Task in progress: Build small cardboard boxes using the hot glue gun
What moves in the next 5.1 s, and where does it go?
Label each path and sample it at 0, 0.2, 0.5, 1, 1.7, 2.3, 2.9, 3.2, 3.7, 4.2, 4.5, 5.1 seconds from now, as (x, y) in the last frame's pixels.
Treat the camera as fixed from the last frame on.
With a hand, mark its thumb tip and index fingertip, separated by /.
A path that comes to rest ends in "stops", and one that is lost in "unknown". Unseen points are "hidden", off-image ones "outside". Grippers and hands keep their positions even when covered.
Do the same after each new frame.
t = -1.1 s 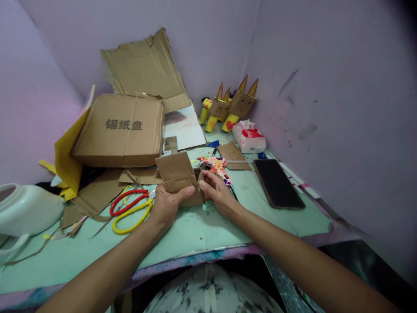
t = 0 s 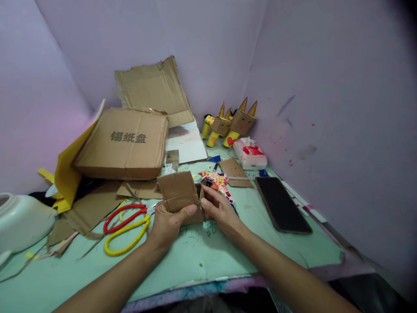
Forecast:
right hand: (198, 200)/(193, 186) (198, 200)/(194, 185) (198, 199)/(194, 186) (198, 200)/(194, 187) (198, 202)/(194, 188) (199, 201)/(194, 187) (198, 200)/(194, 186) (199, 200)/(195, 186) (197, 197)/(194, 188) (198, 197)/(196, 189) (198, 199)/(197, 191) (201, 199)/(205, 197)

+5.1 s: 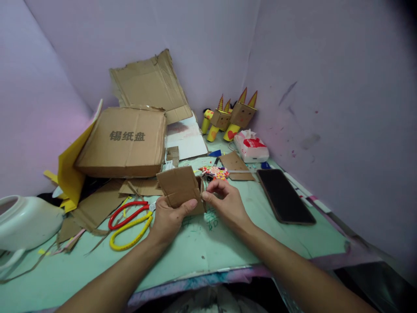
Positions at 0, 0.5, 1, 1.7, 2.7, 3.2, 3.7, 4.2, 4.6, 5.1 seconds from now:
small brown cardboard box with flap: (182, 192) (179, 189) (182, 191) (184, 192) (178, 192) (183, 196) (184, 195) (184, 194) (180, 192) (188, 201)
left hand: (198, 200)/(194, 192) (196, 198)/(193, 192) (200, 203)/(197, 196) (201, 203)/(199, 195) (194, 201)/(192, 191) (190, 200)/(191, 186) (195, 195)/(191, 184) (197, 197)/(192, 185) (194, 200)/(190, 189) (199, 211)/(197, 198)
right hand: (201, 193)/(206, 191) (199, 199)/(198, 195) (203, 200)/(202, 199) (204, 201)/(204, 203) (200, 205)/(198, 197) (197, 199)/(195, 182) (200, 195)/(193, 185) (199, 197)/(194, 186) (201, 196)/(202, 185) (206, 202)/(205, 202)

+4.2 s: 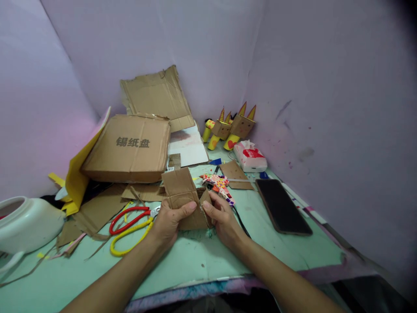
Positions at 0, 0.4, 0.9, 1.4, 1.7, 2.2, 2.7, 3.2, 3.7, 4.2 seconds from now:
small brown cardboard box with flap: (186, 201) (183, 199) (190, 207) (199, 228) (201, 235) (205, 240) (206, 246) (205, 241) (201, 237) (201, 227)
left hand: (199, 204)/(194, 192) (196, 207)/(192, 196) (201, 217)/(198, 205) (181, 245)/(190, 235) (175, 258)/(189, 251) (180, 276)/(195, 261) (190, 274)/(192, 268) (183, 283)/(195, 265) (184, 274)/(193, 252) (199, 258)/(194, 205)
right hand: (201, 204)/(196, 193) (203, 204)/(204, 192) (208, 210)/(206, 209) (222, 234)/(213, 238) (224, 252)/(211, 245) (233, 286)/(207, 252) (230, 284)/(213, 265) (228, 276)/(213, 266) (225, 266)/(215, 255) (202, 262)/(213, 209)

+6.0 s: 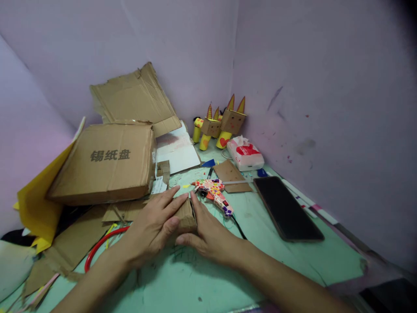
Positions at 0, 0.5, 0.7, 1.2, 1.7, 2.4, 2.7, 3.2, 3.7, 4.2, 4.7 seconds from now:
small brown cardboard box with flap: (182, 219) (174, 215) (174, 215) (180, 215) (179, 216) (181, 216) stops
left hand: (178, 217)/(188, 195) (163, 208)/(150, 185) (157, 211)/(160, 196) (168, 213)/(177, 198) (169, 212)/(174, 201) (170, 202)/(178, 207) (166, 206)/(174, 208) (166, 205)/(177, 203) (168, 204)/(176, 204) (170, 204)/(177, 207) (169, 205)/(179, 207)
right hand: (173, 243)/(187, 193) (174, 238)/(183, 198) (178, 234)/(187, 195) (183, 212)/(189, 199) (188, 208)/(187, 196) (191, 210)/(190, 202) (192, 208)/(193, 203) (194, 188)/(180, 205) (190, 190)/(178, 201) (190, 189)/(180, 201) (197, 203)/(194, 207)

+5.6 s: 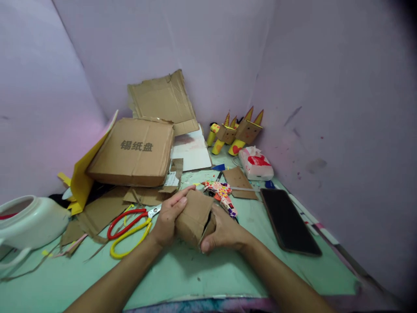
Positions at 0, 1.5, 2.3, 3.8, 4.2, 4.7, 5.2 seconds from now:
small brown cardboard box with flap: (195, 219) (192, 227) (194, 226) (194, 204) (202, 210) (196, 211) (196, 207)
left hand: (188, 196)/(195, 187) (166, 192)/(170, 204) (187, 209)/(180, 203) (195, 220)/(197, 180) (186, 224)/(198, 189) (192, 223)/(196, 191) (190, 213)/(194, 184)
right hand: (201, 252)/(188, 197) (197, 255)/(186, 203) (195, 256)/(188, 196) unknown

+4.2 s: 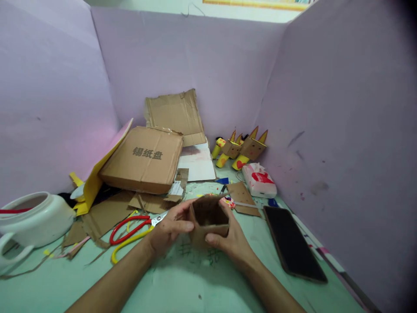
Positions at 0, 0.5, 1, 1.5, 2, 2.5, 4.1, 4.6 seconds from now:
small brown cardboard box with flap: (209, 222) (203, 222) (203, 218) (201, 223) (207, 226) (199, 229) (210, 223) (215, 212)
left hand: (194, 234)/(206, 201) (200, 233)/(204, 202) (198, 223)/(201, 195) (199, 232)/(197, 205) (190, 230)/(201, 211) (189, 232)/(193, 212) unknown
right hand: (206, 238)/(211, 200) (214, 231)/(214, 199) (209, 227)/(214, 199) (210, 231)/(212, 205) (215, 232)/(214, 216) (212, 238)/(216, 210) (219, 238)/(224, 209) (223, 212)/(214, 200)

